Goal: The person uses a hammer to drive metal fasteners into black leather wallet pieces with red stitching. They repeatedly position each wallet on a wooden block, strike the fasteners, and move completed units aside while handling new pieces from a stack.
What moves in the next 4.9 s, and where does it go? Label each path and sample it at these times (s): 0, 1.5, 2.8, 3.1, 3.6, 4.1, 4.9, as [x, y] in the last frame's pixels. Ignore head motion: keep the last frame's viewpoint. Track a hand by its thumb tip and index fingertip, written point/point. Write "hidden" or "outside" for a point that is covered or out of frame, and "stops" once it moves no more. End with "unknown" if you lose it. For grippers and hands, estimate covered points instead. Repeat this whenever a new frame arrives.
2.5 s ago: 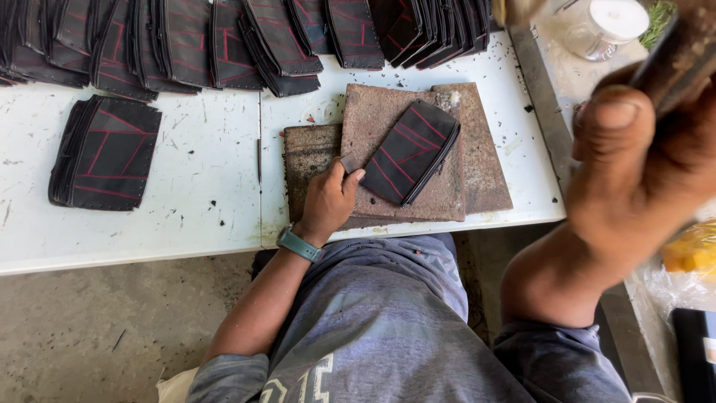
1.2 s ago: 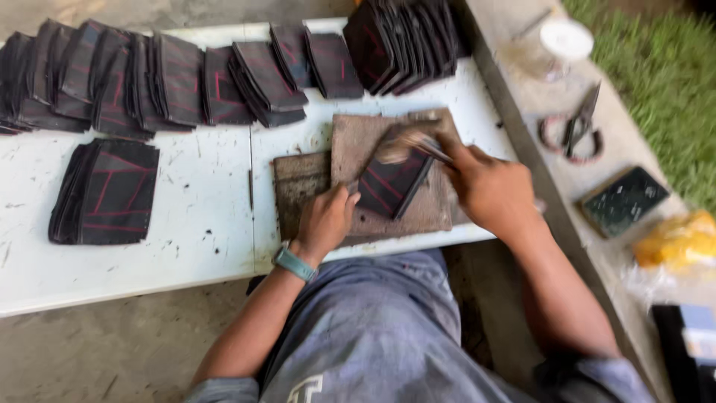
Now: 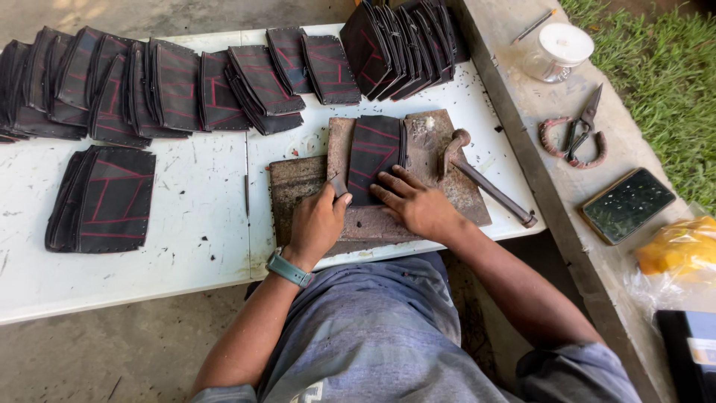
black leather wallet with red stitching: [376, 157] [315, 134] [376, 181] [370, 169] [359, 169] [354, 174] [351, 171]
flat dark metal blade: [338, 186] [233, 214] [205, 208] [215, 202] stops
thin metal punch: [246, 195] hidden [251, 177] [291, 198] [351, 185] [351, 196] [379, 195]
left hand: [350, 195]/[336, 196] [274, 195]/[272, 198] [250, 191]/[244, 192] [308, 199]/[303, 188] [364, 193]/[355, 190] [365, 203]/[358, 199] [387, 197]/[381, 198]
right hand: [387, 206]/[378, 180] [377, 225]/[346, 209] [388, 237]/[383, 187] [400, 217]/[397, 182] [396, 213]/[394, 182] [391, 215]/[390, 187] [464, 188]/[476, 165]

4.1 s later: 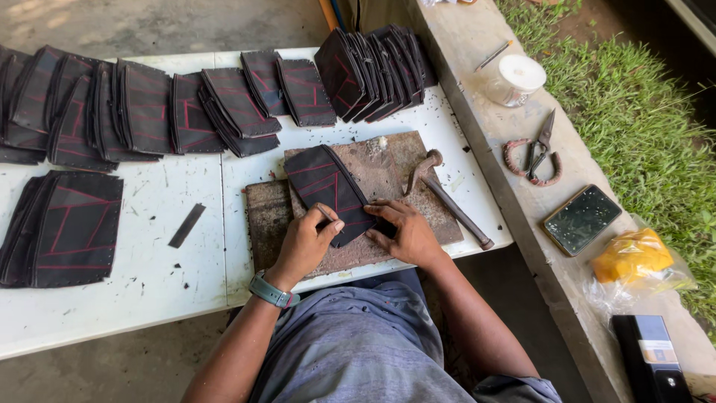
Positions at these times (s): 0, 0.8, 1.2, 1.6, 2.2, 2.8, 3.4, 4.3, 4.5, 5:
claw hammer: [445, 199] [440, 196] [491, 169] [585, 159] [439, 204] [461, 198] [538, 204] [521, 187] [698, 173] [428, 233]
thin metal punch: [327, 215] [354, 212] [355, 207] [368, 211] [367, 220] [364, 214] [353, 211] [359, 218] [363, 216] [347, 209]
left hand: [341, 223]/[334, 219] [362, 216]/[356, 217] [365, 217]/[360, 214] [374, 223]/[368, 220] [372, 227]/[372, 218] [367, 225]/[364, 223] [361, 218]/[357, 217] [365, 226]/[360, 223] [366, 225]/[361, 222] [355, 217]/[350, 216]
right hand: [366, 234]/[365, 206] [435, 205]/[445, 184] [474, 180]/[482, 172] [532, 162]/[549, 153] [462, 202]/[463, 195] [458, 220]/[465, 202] [506, 199]/[535, 226] [501, 184]/[510, 174] [628, 155]/[625, 152] [432, 243]/[441, 229]

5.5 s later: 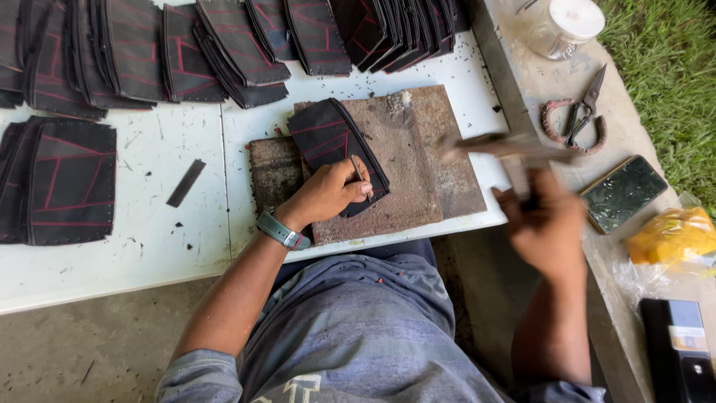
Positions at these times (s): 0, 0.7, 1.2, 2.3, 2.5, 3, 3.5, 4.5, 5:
claw hammer: [519, 181] [491, 171] [457, 186] outside [447, 188] [440, 177] [484, 192] [713, 167] [461, 194]
black leather wallet with red stitching: [337, 153] [347, 155] [354, 152] [336, 151] [336, 152] [341, 150] [330, 152] [337, 157] [330, 155]
thin metal punch: [359, 175] [383, 190] [389, 194] [370, 181] [377, 186] [366, 179] [356, 173] [373, 191] [368, 182]
left hand: [371, 184]/[365, 183] [387, 200]/[380, 195] [389, 198]/[386, 191] [376, 193]/[368, 188] [379, 201]/[375, 195] [375, 202]/[375, 196] [368, 182]/[360, 182] [375, 201]/[370, 198] [374, 194]/[370, 194]
right hand: [506, 186]/[525, 188] [465, 187]/[485, 174] [491, 186]/[495, 173] [616, 171]/[622, 165] [453, 192]/[451, 177] [452, 197]/[451, 180] [472, 208]/[487, 189] [613, 167]/[642, 163] [456, 214]/[463, 185]

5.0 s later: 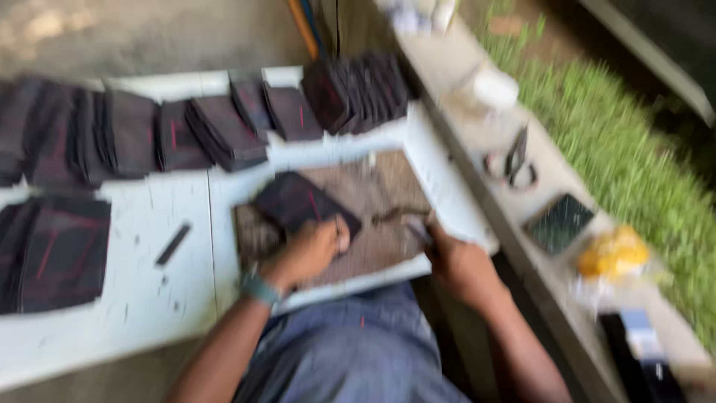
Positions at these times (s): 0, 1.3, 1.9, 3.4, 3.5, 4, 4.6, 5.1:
claw hammer: [423, 235] [528, 215] [429, 231] [655, 196] [475, 197] [453, 239] [587, 216] [701, 214]
thin metal punch: [341, 232] [345, 236] [338, 236] [337, 237] [337, 237] [326, 231] [334, 242] [350, 242]
left hand: [348, 242]/[344, 243] [348, 250]/[342, 246] [341, 250]/[336, 247] [342, 246]/[336, 242] [341, 247]/[336, 244] [336, 240]/[326, 240] [338, 254]/[331, 249] [353, 252]/[346, 248]
right hand: [421, 253]/[423, 227] [501, 228]/[513, 220] [426, 251]/[433, 229] [537, 183]/[530, 189] [442, 224]/[444, 217] [435, 252]/[443, 242] [517, 217]/[505, 221] [607, 201]/[629, 192]

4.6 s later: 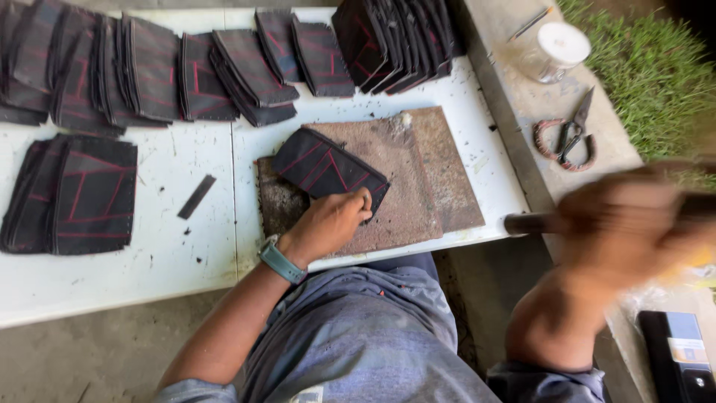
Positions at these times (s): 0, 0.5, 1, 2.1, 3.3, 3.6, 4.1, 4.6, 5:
claw hammer: [682, 210] outside [446, 232] [504, 226] [473, 199] [473, 199] [470, 199] [562, 198] [528, 205]
black leather wallet with red stitching: [331, 171] [353, 171] [336, 170] [334, 178] [319, 164] [307, 160] [347, 199] stops
thin metal punch: [366, 203] [383, 204] [363, 200] [371, 214] [272, 121] [258, 124] [410, 199] [411, 200] [401, 187]
left hand: [369, 215]/[362, 209] [385, 215]/[378, 210] [366, 213]/[362, 210] [370, 219]/[370, 201] [255, 121]/[266, 123] [239, 116]/[252, 117] [420, 205]/[414, 200] [413, 210]/[409, 205] [407, 200]/[397, 197]
right hand: [590, 201]/[571, 203] outside [442, 245]/[450, 225] [490, 224]/[500, 215] [436, 195]/[443, 163] [343, 208]/[358, 159] [455, 191]/[462, 173] [514, 203]/[526, 186] [512, 211]/[525, 192]

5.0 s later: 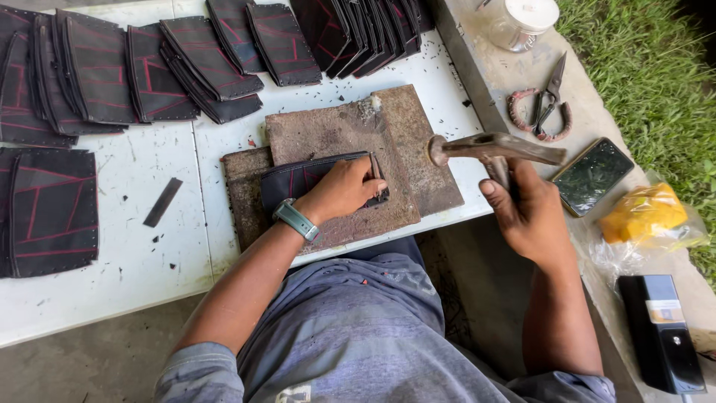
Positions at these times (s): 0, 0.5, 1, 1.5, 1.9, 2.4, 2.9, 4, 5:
claw hammer: [500, 176] [665, 218] [621, 166] [466, 189] [449, 211] [647, 184] [454, 170] [456, 182] [501, 155]
black leather wallet with red stitching: [322, 186] [322, 188] [317, 183] [318, 183] [322, 190] [320, 191] [316, 188] [323, 204] [319, 196]
thin metal punch: [376, 172] [375, 178] [382, 184] [382, 185] [371, 178] [365, 177] [373, 185] [336, 168] [352, 179]
left hand: [383, 185]/[373, 183] [383, 189]/[377, 185] [384, 198]/[377, 191] [379, 196]/[376, 193] [380, 184]/[369, 183] [374, 190]/[366, 189] [378, 199]/[372, 192] [352, 178]/[341, 183] [362, 191]/[356, 189]
right hand: [484, 184]/[496, 163] [690, 194]/[657, 191] [588, 181]/[597, 178] [450, 204]/[463, 184] [441, 224]/[451, 198] [624, 193]/[620, 207] [467, 179]/[482, 164] [434, 190]/[436, 158] [492, 166]/[493, 162]

